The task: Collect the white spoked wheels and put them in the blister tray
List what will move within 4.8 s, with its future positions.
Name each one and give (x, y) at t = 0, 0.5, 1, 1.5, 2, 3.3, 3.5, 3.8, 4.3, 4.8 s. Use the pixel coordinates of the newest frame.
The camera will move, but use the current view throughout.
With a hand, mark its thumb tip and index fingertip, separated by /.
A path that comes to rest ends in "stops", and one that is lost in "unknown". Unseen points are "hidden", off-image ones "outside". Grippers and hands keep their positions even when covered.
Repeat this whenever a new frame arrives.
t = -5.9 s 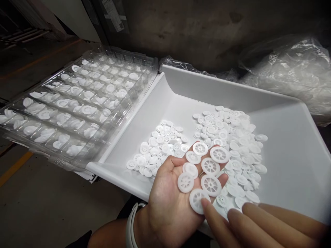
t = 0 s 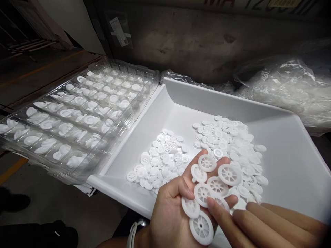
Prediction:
handful of white spoked wheels: (208, 193) (207, 192) (207, 193) (208, 194) (212, 200) (202, 199) (204, 200) (210, 203) stops
pair of white spoked wheels: hidden hidden hidden hidden (295, 208) (289, 230) (286, 233) (286, 234) (289, 240) (281, 233)
left hand: (197, 190)/(201, 154) (197, 191)/(201, 152) (197, 192)/(201, 153) (195, 180)/(204, 152) (192, 175)/(217, 157) (187, 178)/(203, 158) (188, 178)/(208, 160) (189, 178)/(216, 163) (188, 179)/(213, 162) (189, 181)/(215, 163)

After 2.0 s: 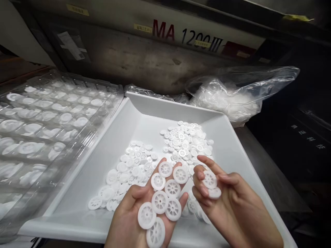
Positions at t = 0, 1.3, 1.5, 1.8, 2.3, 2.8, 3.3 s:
pair of white spoked wheels: (211, 185) (212, 202) (211, 204) (210, 206) (210, 209) (208, 206) (208, 206)
right hand: (223, 173)/(202, 158) (219, 186)/(210, 168) (217, 188)/(208, 176) (220, 199)/(209, 176) (211, 221)/(207, 178) (214, 205)/(208, 174) (212, 195)/(207, 173)

